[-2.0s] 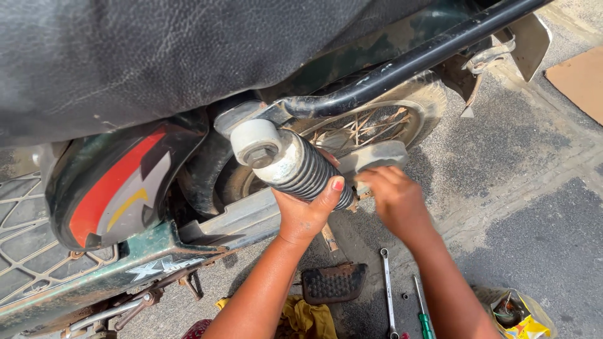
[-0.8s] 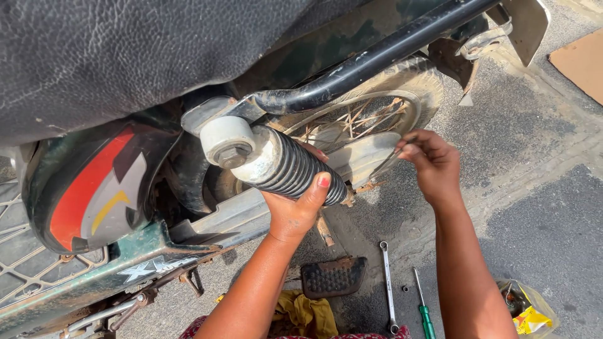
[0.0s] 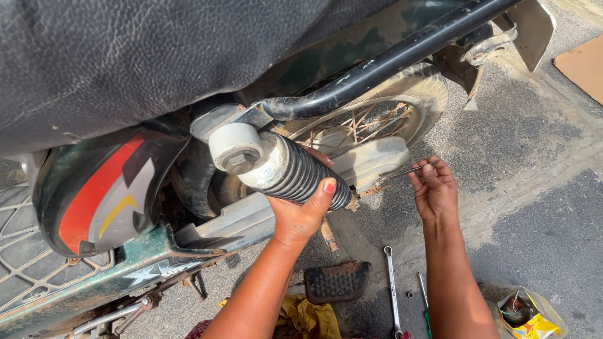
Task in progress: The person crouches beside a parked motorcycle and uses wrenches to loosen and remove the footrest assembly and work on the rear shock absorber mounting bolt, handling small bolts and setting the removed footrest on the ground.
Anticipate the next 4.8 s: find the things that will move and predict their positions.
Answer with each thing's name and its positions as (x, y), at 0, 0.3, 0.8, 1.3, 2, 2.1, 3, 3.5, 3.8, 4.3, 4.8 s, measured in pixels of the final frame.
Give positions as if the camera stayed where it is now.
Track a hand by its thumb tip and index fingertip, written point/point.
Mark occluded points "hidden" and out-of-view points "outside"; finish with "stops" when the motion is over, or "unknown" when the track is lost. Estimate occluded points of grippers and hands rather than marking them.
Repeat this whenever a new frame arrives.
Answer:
small dark open-end wrench: (403, 172) (399, 177) (405, 167) (383, 176) (407, 173) (407, 172) (404, 175) (402, 177) (401, 173) (389, 167) (401, 175)
right hand: (426, 166)/(430, 159) (423, 171)/(426, 165) (422, 163)/(427, 152) (397, 170)/(387, 166) (430, 168)/(436, 160) (428, 168)/(435, 159) (384, 184)/(373, 180) (424, 175)/(432, 168) (419, 171)/(426, 163) (410, 155)/(409, 145) (431, 168)/(435, 161)

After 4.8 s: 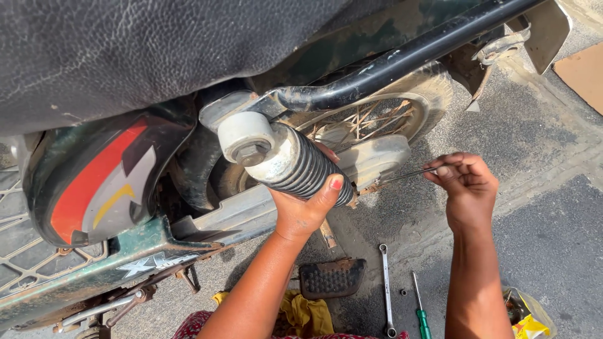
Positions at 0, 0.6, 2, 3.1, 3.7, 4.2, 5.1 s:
right hand: (439, 169)/(444, 161) (429, 162)/(435, 153) (431, 162)/(438, 154) (428, 175)/(436, 167) (417, 171)/(424, 163) (420, 171)/(427, 163) (379, 179)/(361, 171)

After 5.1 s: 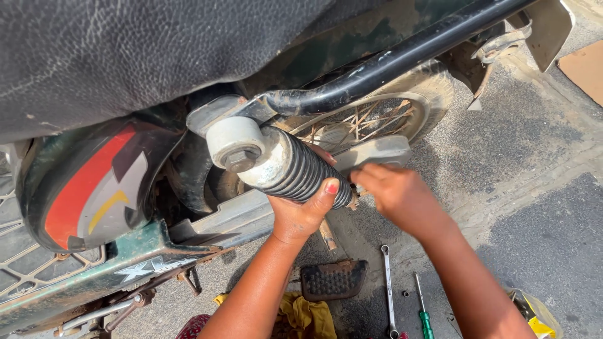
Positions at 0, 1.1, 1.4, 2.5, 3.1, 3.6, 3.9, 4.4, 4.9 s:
small dark open-end wrench: hidden (389, 167) (375, 196) (410, 244) stops
right hand: (377, 181)/(359, 173) (418, 152)/(418, 143) (408, 197)/(396, 194) (373, 184)/(376, 184) (370, 186)/(376, 186) stops

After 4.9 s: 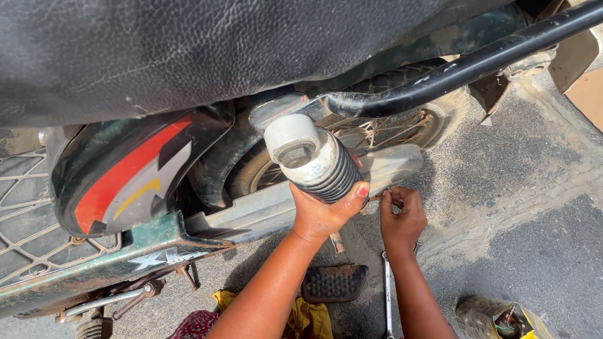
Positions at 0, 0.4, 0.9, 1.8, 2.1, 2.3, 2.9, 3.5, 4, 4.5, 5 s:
small metal nut: (382, 195) (383, 197) (382, 198) (383, 198) (383, 197) (383, 196) (401, 195) hidden hidden (412, 282) (412, 282)
left hand: (366, 186)/(344, 155) (368, 185)/(345, 155) (369, 183)/(346, 158) (368, 182)/(345, 155) (369, 182)/(346, 156) (369, 182)/(346, 156) (369, 182)/(348, 157) (371, 181)/(346, 150) (374, 179)/(344, 147) (339, 220)/(329, 186) outside/(173, 325)
right hand: (388, 193)/(394, 194) (392, 190)/(393, 191) (389, 191)/(393, 190) (392, 188)/(393, 191) (387, 191)/(394, 189) (389, 192)/(392, 190) (401, 197)/(405, 196) (408, 260)/(409, 260) (409, 215)/(415, 211) (424, 171)/(436, 146) (430, 177)/(447, 165)

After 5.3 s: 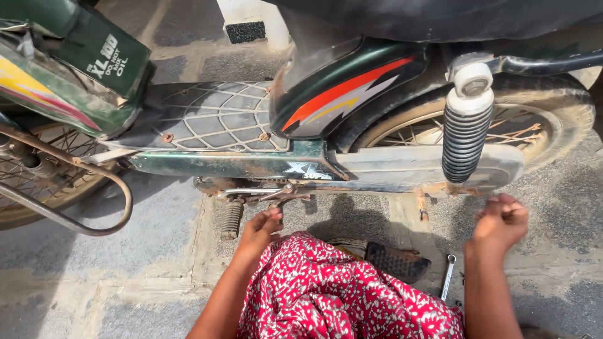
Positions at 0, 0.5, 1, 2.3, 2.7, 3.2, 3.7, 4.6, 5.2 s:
small dark open-end wrench: (469, 269) (469, 269) (468, 267) (347, 205) (356, 191) (366, 176) (368, 177) (358, 190) (363, 188)
left hand: (275, 220)/(279, 213) (324, 210)/(325, 198) (335, 203)/(338, 198) (328, 211)/(330, 214) (327, 226)/(330, 224) (332, 207)/(335, 204) (329, 204)/(333, 199) (218, 157)/(201, 162) (213, 150)/(191, 162)
right hand: (491, 198)/(499, 198) (520, 302)/(521, 305) (463, 280)/(466, 281) (342, 205)/(345, 203) (333, 201)/(333, 204) (347, 174)/(368, 174) (347, 174)/(371, 172) (348, 195)/(353, 206) (359, 197)/(362, 198)

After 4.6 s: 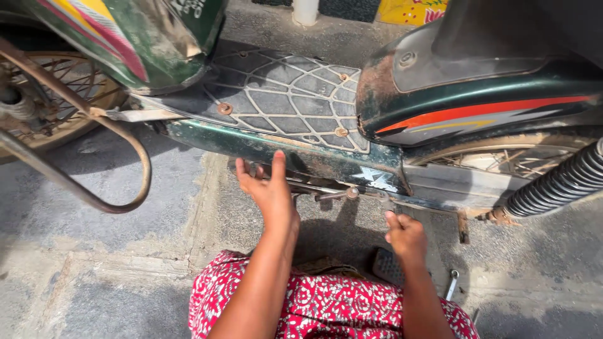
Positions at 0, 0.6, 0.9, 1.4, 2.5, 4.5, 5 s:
small dark open-end wrench: (393, 209) (399, 209) (396, 212) (402, 216) (385, 213) hidden (372, 197)
left hand: (284, 155)/(256, 154) (279, 145)/(242, 150) (344, 141)/(332, 122) (342, 137)/(342, 133) (354, 200)/(345, 194) unknown
right hand: (388, 215)/(388, 226) (401, 220)/(400, 220) (396, 223)/(398, 227) (399, 224)/(400, 224) (372, 227)/(371, 219) outside (382, 215)/(377, 202)

